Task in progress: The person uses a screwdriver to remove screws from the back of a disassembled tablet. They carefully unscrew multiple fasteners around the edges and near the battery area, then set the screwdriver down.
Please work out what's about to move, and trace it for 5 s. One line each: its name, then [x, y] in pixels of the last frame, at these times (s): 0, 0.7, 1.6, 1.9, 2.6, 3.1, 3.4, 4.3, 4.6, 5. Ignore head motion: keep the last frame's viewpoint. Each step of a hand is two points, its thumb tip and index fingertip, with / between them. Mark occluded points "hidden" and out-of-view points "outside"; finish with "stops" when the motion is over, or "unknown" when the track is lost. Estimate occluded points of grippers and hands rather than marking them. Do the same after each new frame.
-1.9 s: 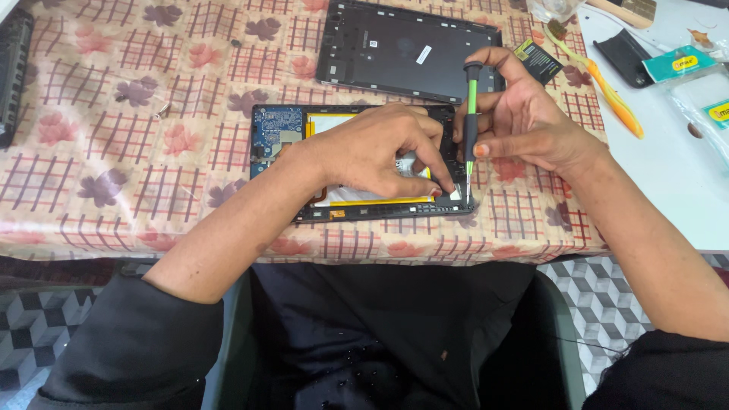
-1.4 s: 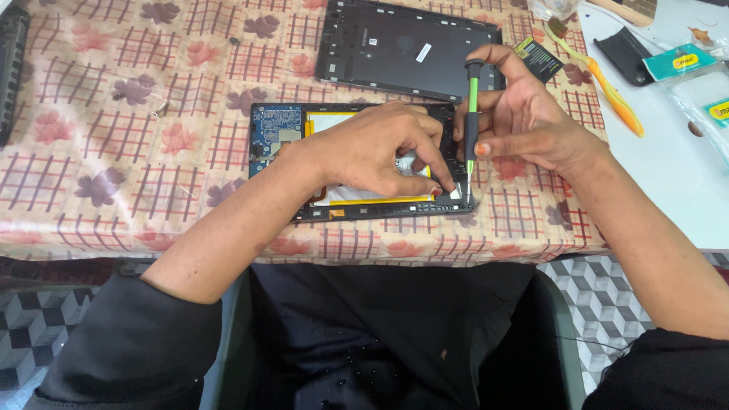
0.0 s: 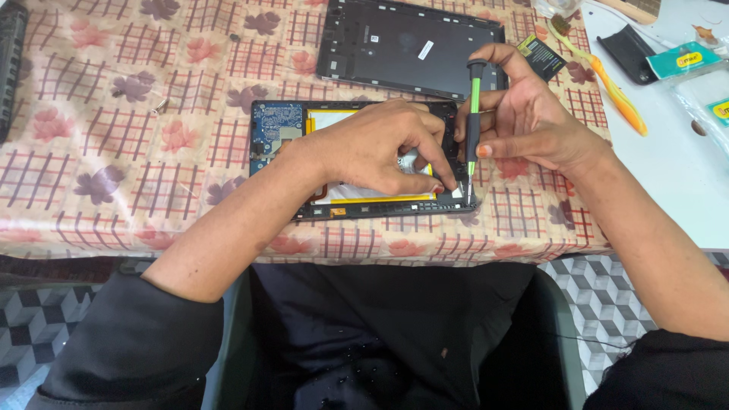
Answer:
green and black screwdriver: [473, 126] [473, 127] [476, 125] [486, 126] [489, 126] [512, 152] [509, 151] [517, 162] [512, 148] [511, 150]
left hand: [433, 197]/[450, 190] [433, 197]/[450, 190] [433, 196]/[450, 189] [430, 194]/[451, 190] [430, 195]/[449, 190] [431, 196]/[450, 191] [429, 194]/[450, 190] [422, 191]/[445, 185] [423, 180]/[440, 176] [358, 78]/[380, 51]
right hand: [479, 152]/[473, 60] [480, 152]/[474, 56] [483, 154]/[482, 55] [491, 163]/[503, 54] [489, 164]/[512, 62] [518, 167]/[552, 98] [519, 162]/[557, 102] [519, 180]/[556, 127] [512, 163]/[555, 100] [513, 168]/[557, 99]

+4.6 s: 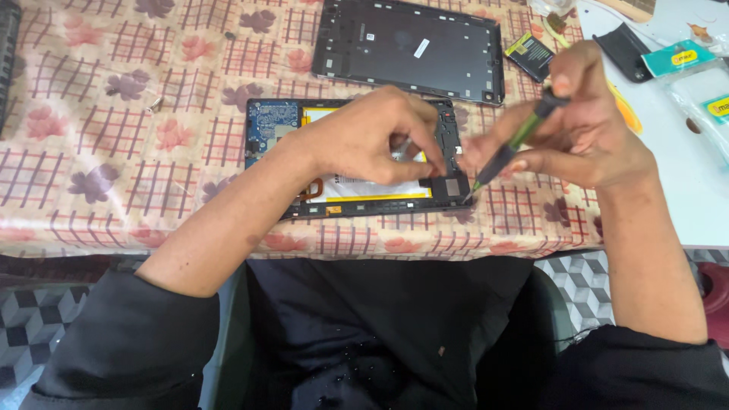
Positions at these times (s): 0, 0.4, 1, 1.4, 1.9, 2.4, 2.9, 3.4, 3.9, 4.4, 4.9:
green and black screwdriver: [513, 146] [512, 148] [574, 48] [516, 93] [508, 97] [503, 50] [476, 27] [474, 31] [474, 33] [459, 39] [467, 38]
black tablet back cover: [407, 48] [407, 48] [413, 47] [411, 31] [390, 55] [384, 55] stops
left hand: [423, 178]/[440, 174] [359, 75]/[380, 48] [376, 82]/[376, 77] [377, 50]/[377, 44] [402, 97]/[403, 94] [401, 98]/[407, 100] [396, 103]/[403, 103] [396, 103]/[408, 101] [397, 103]/[409, 104] [399, 112]/[414, 107] [404, 118]/[412, 113]
right hand: [513, 161]/[556, 98] [514, 167]/[559, 97] [567, 47]/outside [489, 112]/[497, 83] [484, 105]/[493, 95] [491, 82]/outside [454, 55]/outside [448, 51]/outside [448, 53]/outside [455, 50]/outside [453, 43]/outside

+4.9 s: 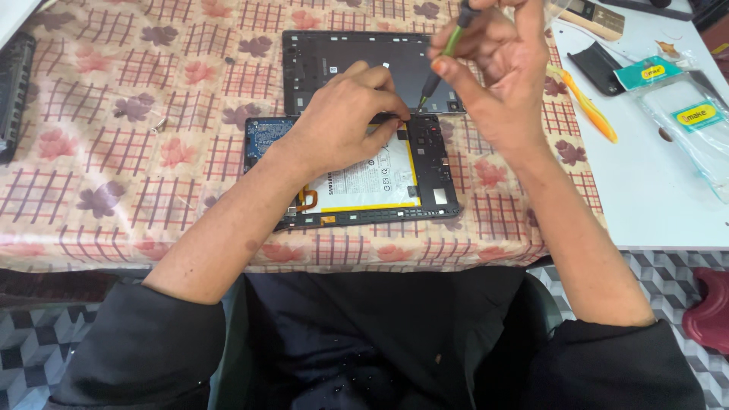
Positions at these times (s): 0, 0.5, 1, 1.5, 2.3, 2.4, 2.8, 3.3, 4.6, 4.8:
green and black screwdriver: [448, 52] [447, 55] [448, 53] [449, 55] [470, 38] [475, 36] [478, 41] [474, 66] [467, 77] [476, 88]
left hand: [394, 127]/[401, 122] [394, 126]/[403, 120] [392, 127]/[402, 123] [397, 130]/[405, 121] [403, 108]/[409, 104] [406, 110]/[408, 105] [408, 115]/[417, 99] [396, 76]/[395, 57] [398, 100]/[401, 90] [415, 117]/[415, 110]
right hand: [435, 58]/outside [432, 65]/[477, 4] [435, 61]/[479, 1] [438, 59]/outside [462, 46]/outside [466, 43]/outside [471, 44]/outside [470, 77]/[503, 15] [484, 76]/[483, 74] [475, 89]/[476, 83]

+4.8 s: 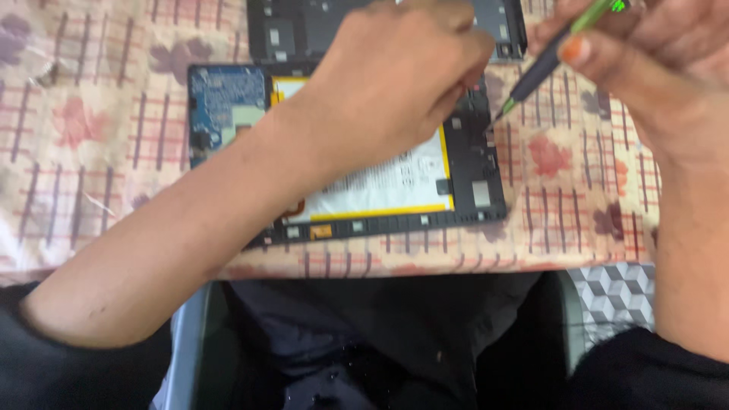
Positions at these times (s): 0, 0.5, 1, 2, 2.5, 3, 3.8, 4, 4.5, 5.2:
green and black screwdriver: [569, 36] [597, 40] [601, 44] [597, 38] [597, 34] [590, 33] [591, 25] [594, 27] [594, 30] [587, 30]
left hand: [461, 79]/[463, 69] [470, 97]/[469, 95] [474, 111]/[489, 101] [478, 112]/[482, 102] [480, 116]/[485, 108] [477, 116]/[485, 112] [472, 112]/[480, 111] [472, 116]/[482, 115] [468, 109]/[479, 117] [468, 106]/[484, 118]
right hand: [568, 39]/[571, 27] [603, 52]/[609, 38] [588, 55]/[605, 33] [567, 57]/[598, 30] [591, 45]/[606, 25] [589, 47]/[620, 4] [591, 39]/outside [582, 40]/outside [608, 34]/outside [579, 43]/outside

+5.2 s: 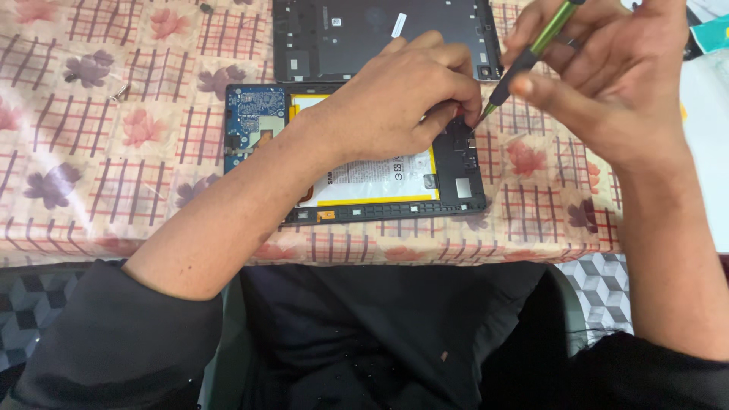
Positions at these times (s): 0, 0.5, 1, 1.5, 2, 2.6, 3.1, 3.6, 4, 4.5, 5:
green and black screwdriver: [533, 52] [534, 47] [533, 46] [550, 29] [531, 74] [509, 77] [491, 83] [499, 79] [493, 84] [485, 75] [485, 70]
left hand: [451, 116]/[464, 125] [453, 129]/[461, 124] [453, 129]/[462, 125] [462, 127]/[460, 114] [409, 42]/[413, 37] [395, 36]/[400, 35] [392, 53]/[411, 32] unknown
right hand: [530, 62]/[563, 10] [530, 64]/outside [537, 60]/outside [547, 47]/outside [522, 89]/outside [494, 98]/outside [478, 97]/outside [483, 101]/[493, 65] [488, 102]/outside [473, 97]/outside [477, 96]/outside

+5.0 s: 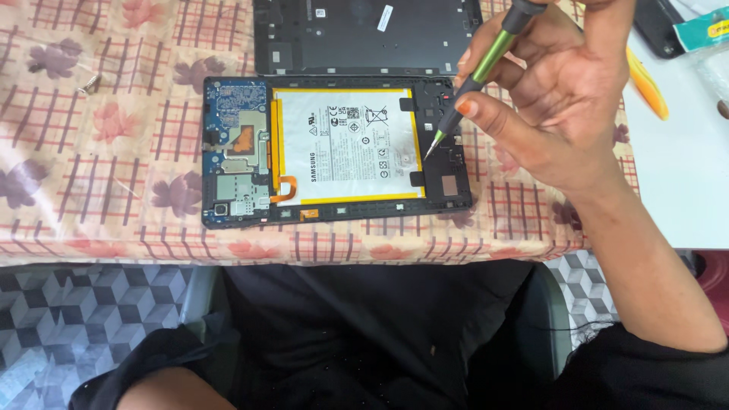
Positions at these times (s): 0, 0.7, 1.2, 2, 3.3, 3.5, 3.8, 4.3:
green and black screwdriver: [475, 80] [476, 91] [474, 102] [466, 97] [471, 89] [470, 89] [482, 75] [480, 79]
left hand: outside [289, 401]/[298, 389] [396, 156]/[410, 124] [419, 148]/[425, 138] [417, 150]/[429, 139] stops
right hand: [467, 106]/outside [461, 108]/[538, 19] [465, 118]/[532, 38] [477, 112]/[501, 31] [472, 111]/[517, 19] [483, 102]/[522, 15] [484, 84]/outside [482, 91]/[530, 13]

